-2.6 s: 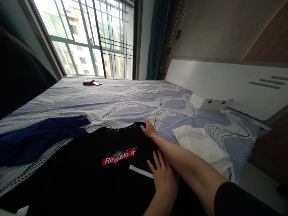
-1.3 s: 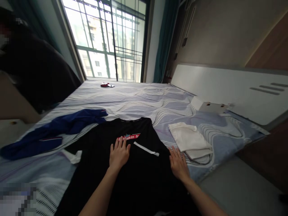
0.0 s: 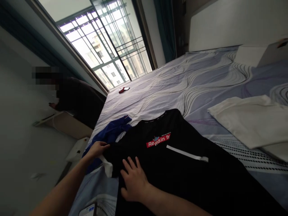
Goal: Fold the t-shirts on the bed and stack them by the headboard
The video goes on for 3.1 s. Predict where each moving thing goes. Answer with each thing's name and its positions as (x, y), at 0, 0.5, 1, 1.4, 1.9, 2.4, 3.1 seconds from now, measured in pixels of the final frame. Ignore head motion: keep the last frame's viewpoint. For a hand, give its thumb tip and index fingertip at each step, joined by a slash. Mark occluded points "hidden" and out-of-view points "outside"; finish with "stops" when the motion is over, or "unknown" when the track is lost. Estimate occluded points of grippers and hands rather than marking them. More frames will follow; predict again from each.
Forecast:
black t-shirt with white trim: (173, 171) (174, 174) (174, 174) (175, 173) (179, 174) (175, 194) (176, 196)
left hand: (112, 146)/(109, 147) (112, 147)/(109, 149) (136, 164)/(126, 146) (127, 160)/(130, 157) (141, 140)/(138, 134) (141, 179)/(132, 165) (131, 189)/(132, 179)
right hand: (119, 192)/(120, 172) (119, 187)/(117, 176) (138, 140)/(141, 137) (145, 146)/(145, 135) (144, 143)/(145, 134) (172, 174)/(168, 157) (216, 149)/(209, 150)

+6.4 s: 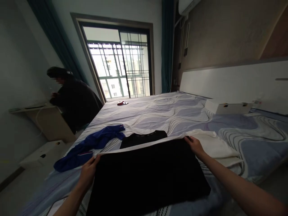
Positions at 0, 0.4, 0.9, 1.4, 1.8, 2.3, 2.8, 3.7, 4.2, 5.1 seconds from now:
black t-shirt with white trim: (146, 175) (143, 163) (146, 165) (143, 162) (144, 159) (147, 164) (147, 199) (150, 195) (150, 195) (147, 199)
right hand: (184, 138)/(184, 141) (174, 131)/(175, 133) (171, 131)/(174, 132) (181, 148)/(186, 155) (187, 164)/(186, 165) (201, 166)/(200, 172) (202, 208)/(196, 189) (154, 153)/(156, 144) (179, 156)/(177, 147) outside/(194, 203)

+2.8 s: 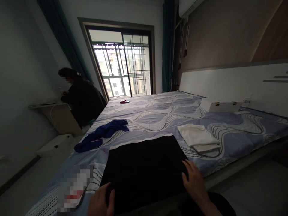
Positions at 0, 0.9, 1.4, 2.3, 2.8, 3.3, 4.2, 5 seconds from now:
black t-shirt with white trim: (145, 170) (147, 170) (147, 170) (145, 172) (145, 161) (143, 149) (143, 149) (146, 168)
left hand: (121, 184)/(120, 176) (132, 145)/(129, 139) (123, 154)/(120, 147) outside/(117, 199) (104, 183)/(106, 183) (113, 141)/(113, 141) (117, 154)/(109, 152) (111, 179)/(105, 174)
right hand: (183, 172)/(180, 162) (152, 141)/(154, 134) (171, 143)/(171, 137) (196, 185)/(178, 171) (189, 158)/(188, 162) (172, 130)/(171, 132) (168, 141)/(175, 136) (184, 156)/(185, 149)

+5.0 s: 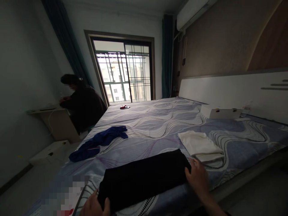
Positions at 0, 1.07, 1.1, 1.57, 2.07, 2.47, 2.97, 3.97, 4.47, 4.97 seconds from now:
black t-shirt with white trim: (145, 179) (143, 177) (143, 178) (147, 176) (155, 172) (166, 168) (168, 168) (146, 176) (137, 180) (137, 183)
left hand: (107, 192)/(101, 187) (109, 179)/(107, 169) (109, 178)/(107, 169) (105, 177)/(105, 170) (98, 177)/(102, 171) (102, 175)/(103, 171) (105, 176)/(105, 173) (129, 168)/(128, 172) (129, 174)/(131, 164) (133, 170)/(132, 162)
right hand: (185, 167)/(187, 158) (173, 157)/(174, 149) (173, 157)/(174, 149) (112, 212)/(114, 184) (122, 170)/(120, 171) (173, 159)/(171, 160) (185, 165)/(185, 165) (162, 177)/(162, 175) (142, 177)/(141, 164) (136, 167)/(137, 159)

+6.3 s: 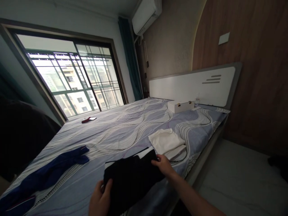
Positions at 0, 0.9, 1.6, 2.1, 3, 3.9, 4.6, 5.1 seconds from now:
black t-shirt with white trim: (133, 177) (164, 141) stops
blue polo shirt: (45, 177) (45, 177) (45, 177) (45, 177) (45, 177) (35, 188) (63, 184) (99, 197)
left hand: (109, 179)/(110, 182) (156, 152)/(155, 143) (155, 154)/(157, 143) (156, 155)/(154, 146) (93, 206)/(94, 192) (65, 182)/(68, 178) (94, 207)/(100, 194) (81, 208)/(81, 192)
right hand: (151, 162)/(150, 159) (156, 136)/(158, 131) (163, 134)/(168, 129) (163, 140)/(164, 134) (96, 203)/(98, 188) (92, 203)/(92, 188) (102, 198)/(95, 192) unknown

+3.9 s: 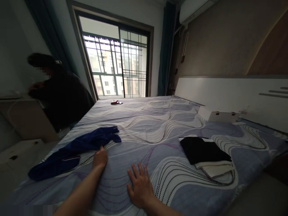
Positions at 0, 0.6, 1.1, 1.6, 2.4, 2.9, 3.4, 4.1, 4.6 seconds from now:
blue polo shirt: (79, 148) (103, 152) (127, 171) (134, 180) (159, 175) (153, 176) (141, 207) (148, 182) (151, 182)
left hand: (101, 153)/(102, 150) (128, 191)/(133, 181) (117, 186)/(117, 170) outside/(130, 200) (131, 193)/(111, 181) (138, 173)/(141, 170) outside (117, 210)/(115, 187) (131, 199)/(130, 182)
right hand: (127, 186)/(126, 171) (136, 185)/(129, 176) unknown

